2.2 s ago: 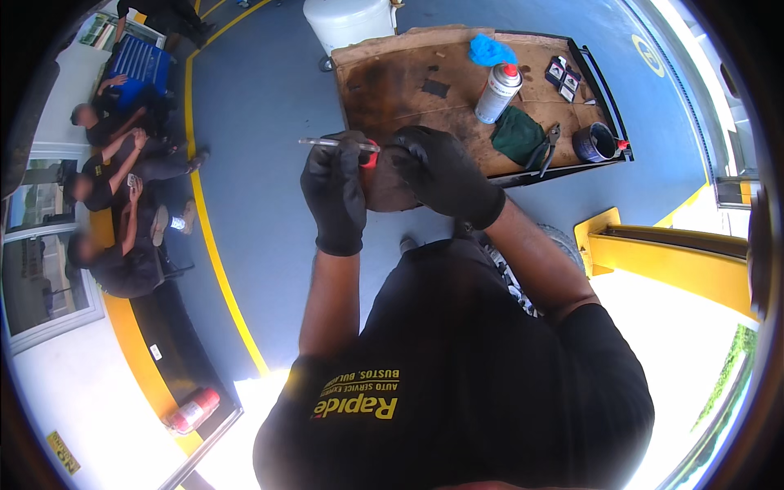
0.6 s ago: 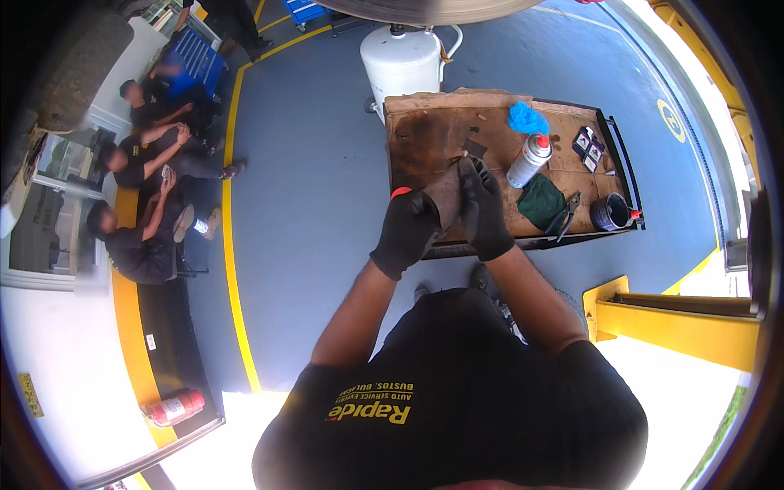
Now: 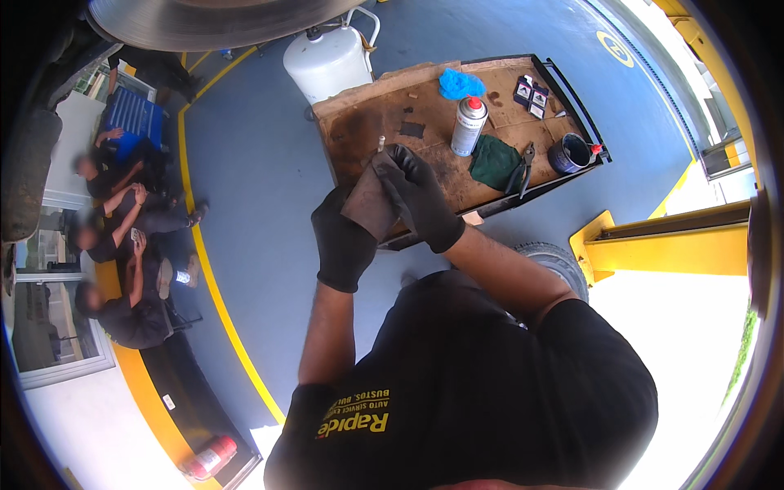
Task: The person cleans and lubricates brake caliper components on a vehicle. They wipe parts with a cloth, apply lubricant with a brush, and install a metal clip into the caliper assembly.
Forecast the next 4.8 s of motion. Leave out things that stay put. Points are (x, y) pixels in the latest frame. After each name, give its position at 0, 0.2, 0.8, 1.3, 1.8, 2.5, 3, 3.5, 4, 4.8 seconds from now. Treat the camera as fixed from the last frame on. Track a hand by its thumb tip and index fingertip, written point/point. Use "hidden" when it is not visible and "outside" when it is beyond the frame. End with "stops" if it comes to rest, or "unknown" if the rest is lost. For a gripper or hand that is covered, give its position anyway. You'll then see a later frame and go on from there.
steel caliper pin: (379, 149) (378, 150) (363, 167) (341, 192) (372, 211) stops
steel caliper pin: hidden hidden hidden (392, 226) (392, 226) (396, 213) (401, 214) (409, 215) (420, 217) (410, 225)
brown sandpaper sheet: (372, 201) (369, 203) (394, 195) (487, 239) (481, 235) (459, 235) (435, 213) (433, 226) (448, 217) (423, 223)
left hand: (375, 205)/(365, 191) (374, 205)/(363, 194) (370, 205)/(373, 202) (334, 203)/(333, 208) (365, 217)/(357, 215) (395, 218)/(388, 214) (426, 211)/(424, 199) (416, 238)/(418, 228) (400, 224)/(405, 216) (402, 212)/(403, 202)
right hand: (375, 160)/(371, 165) (374, 162)/(370, 171) (414, 164)/(408, 165) (502, 220)/(494, 221) (498, 215)/(492, 217) (473, 213)/(465, 216) (450, 188)/(434, 190) (450, 194)/(442, 197) (458, 204)/(441, 183) (432, 213)/(420, 201)

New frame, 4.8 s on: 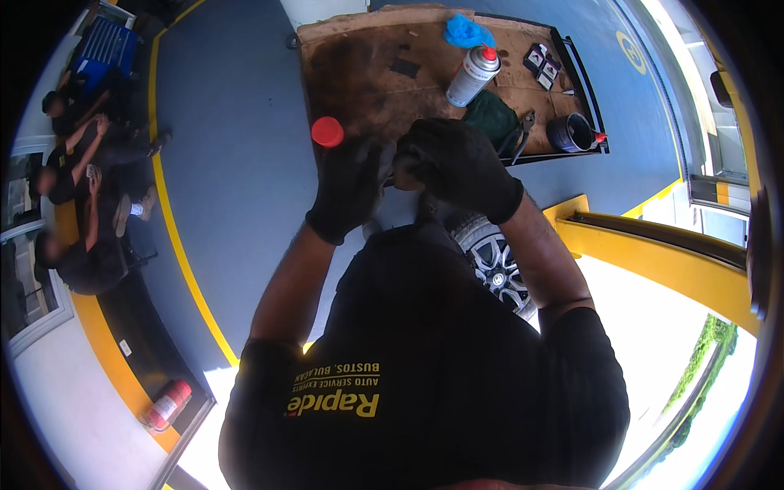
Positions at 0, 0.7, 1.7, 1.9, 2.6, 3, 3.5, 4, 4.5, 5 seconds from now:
steel caliper pin: (391, 175) (383, 147) hidden hidden (352, 137) (353, 132) (354, 125) (357, 125) (353, 124) (361, 130)
brown sandpaper sheet: (407, 175) (434, 189) (409, 184) (397, 189) (391, 175) (400, 190) (432, 178) (382, 167) (396, 158) (417, 182)
left hand: (383, 158)/(387, 148) (367, 143)/(361, 146) (359, 143)/(363, 133) (348, 138)/(348, 129) (330, 121)/(331, 136) (344, 128)/(336, 136) (302, 121)/(303, 128) (335, 118)/(338, 127) (316, 111)/(324, 137) (332, 123)/(332, 139)
right hand: (419, 165)/(409, 150) (412, 158)/(397, 145) (397, 149)/(381, 131) (391, 149)/(376, 134) (382, 137)/(377, 120) (388, 138)/(380, 121) (408, 128)/(399, 116) (370, 136)/(368, 118) (390, 133)/(388, 120) (394, 132)/(389, 123)

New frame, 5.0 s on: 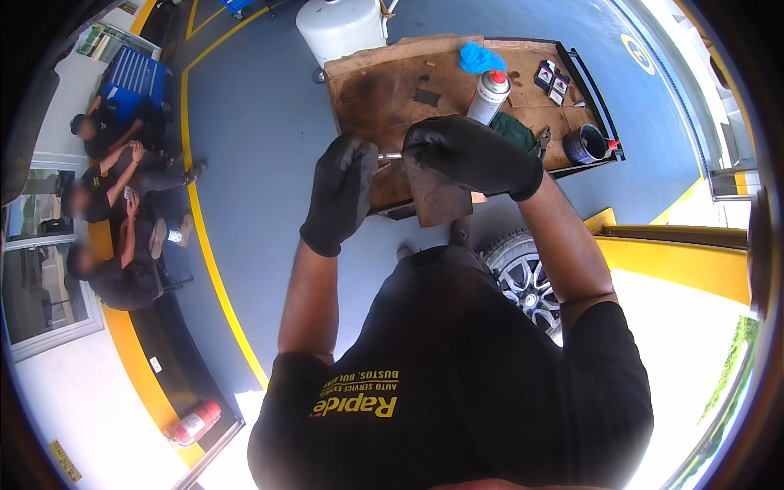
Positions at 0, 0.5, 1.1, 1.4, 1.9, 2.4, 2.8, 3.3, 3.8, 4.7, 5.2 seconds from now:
steel caliper pin: (390, 156) (383, 155) (374, 155) (391, 157) (383, 167) (339, 184) (383, 188) (359, 200) (365, 198) (377, 196) (410, 173)
brown sandpaper sheet: (439, 194) (400, 197) (426, 187) (407, 197) (405, 204) (481, 156) (450, 164) stops
left hand: (364, 150)/(365, 164) (376, 157)/(371, 150) (336, 166)/(337, 164) (366, 162)/(369, 162) (357, 175)/(354, 178) (312, 197)/(320, 205) (383, 200)/(376, 202) (356, 215)/(345, 218) (373, 177)/(370, 178) (386, 216)/(389, 212) (363, 192)/(356, 187)
right hand: (418, 156)/(414, 148) (408, 166)/(404, 157) (414, 153)/(408, 151) (397, 167)/(394, 158) (399, 173)/(395, 169) (497, 143)/(488, 141) (498, 208)/(500, 196) (511, 173)/(508, 164) (488, 108)/(515, 70) (477, 93)/(497, 62) (477, 93)/(497, 64)

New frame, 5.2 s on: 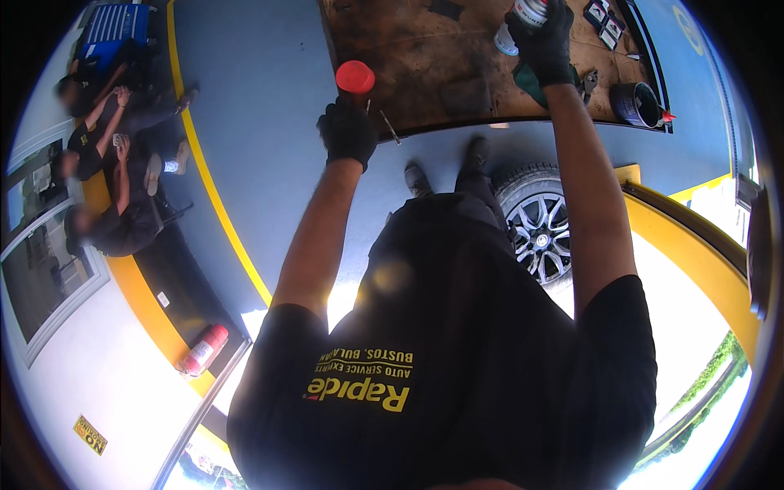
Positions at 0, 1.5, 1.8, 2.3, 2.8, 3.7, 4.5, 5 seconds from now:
steel caliper pin: (368, 108) (401, 90) (410, 79) (480, 72) (544, 74) (553, 79) (553, 79) (541, 70)
steel caliper pin: (390, 126) (390, 126) (390, 126) (429, 102) (538, 75) (549, 78) (549, 78) (538, 69)
spray can with red nozzle: (519, 23) (516, 24) (518, 23) (545, 21) (588, 163) (569, 145) (644, 88) (615, 30)
left hand: (362, 116)/(353, 110) (405, 90)/(382, 98) (407, 93)/(400, 94) (420, 83)/(405, 86) (538, 77)/(521, 74) (489, 90)/(479, 93) (514, 93)/(508, 88) (532, 84)/(517, 65)
right hand: (515, 14)/outside (510, 16)/outside (514, 15)/outside (553, 13)/outside (586, 152)/(629, 137) (562, 152)/(578, 117) (639, 68)/(690, 71) (607, 35)/(650, 33)

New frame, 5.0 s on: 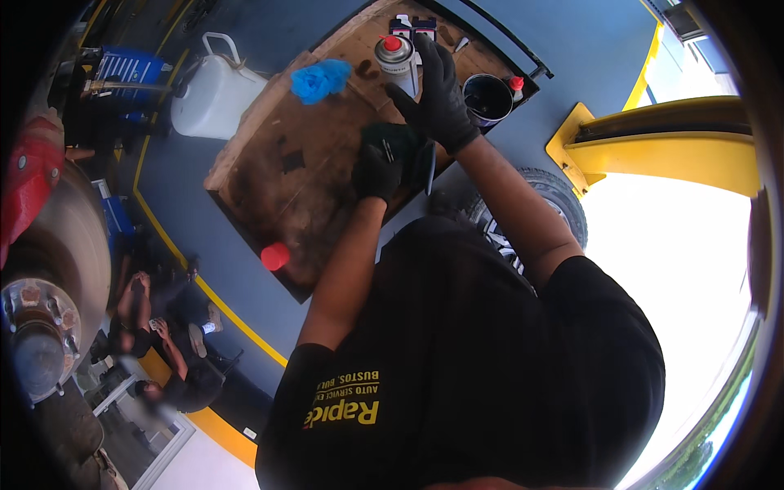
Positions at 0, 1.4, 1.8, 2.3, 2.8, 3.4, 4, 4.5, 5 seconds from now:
steel caliper pin: (390, 151) (331, 192) (23, 185) hidden hidden hidden hidden hidden hidden
steel caliper pin: (386, 153) (325, 195) (310, 239) (294, 239) (194, 263) hidden hidden hidden hidden
spray can with red nozzle: (398, 69) (395, 52) stops
left hand: (399, 160)/(378, 153) (333, 189)/(337, 186) (315, 228)/(320, 230) (304, 233)/(306, 232) (212, 262)/(212, 251) (34, 242)/(25, 239) (24, 250)/(24, 255) (30, 240)/(26, 251) (20, 224)/(19, 239)
right hand: (391, 88)/(416, 39) (370, 208)/(355, 202) (104, 173)/(49, 172) unknown

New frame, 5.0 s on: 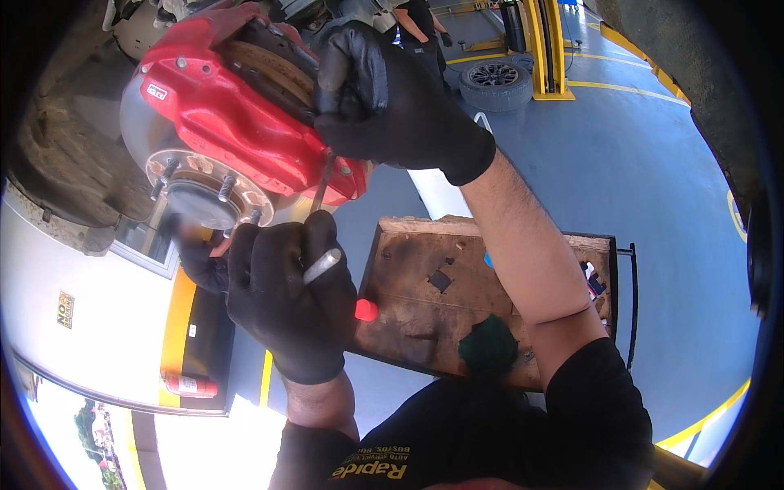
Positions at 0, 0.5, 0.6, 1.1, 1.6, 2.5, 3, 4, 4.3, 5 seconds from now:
steel caliper pin: (322, 185) (319, 190) (316, 192) (315, 210) (315, 210) (315, 210) (315, 210) (315, 210) (327, 161) (340, 128)
steel caliper pin: (321, 266) (324, 264) (323, 268) (176, 229) (249, 199) (244, 214) (225, 215) (226, 236) (232, 250) (281, 256)
left hand: (309, 222)/(301, 230) (311, 221)/(300, 227) (312, 222)/(302, 233) (237, 217)/(225, 195) (275, 185)/(253, 167) (269, 195)/(253, 162) (278, 204)/(265, 175) (248, 215)/(250, 191) (244, 217)/(255, 199) (302, 191)/(292, 182)
right hand: (315, 139)/(325, 92) (304, 137)/(290, 72) (303, 137)/(285, 42) (375, 154)/(370, 115) (334, 186)/(343, 129) (306, 256)/(316, 193) (294, 251)/(307, 218) (357, 178)/(393, 120) (307, 199)/(362, 84) (310, 189)/(360, 76)

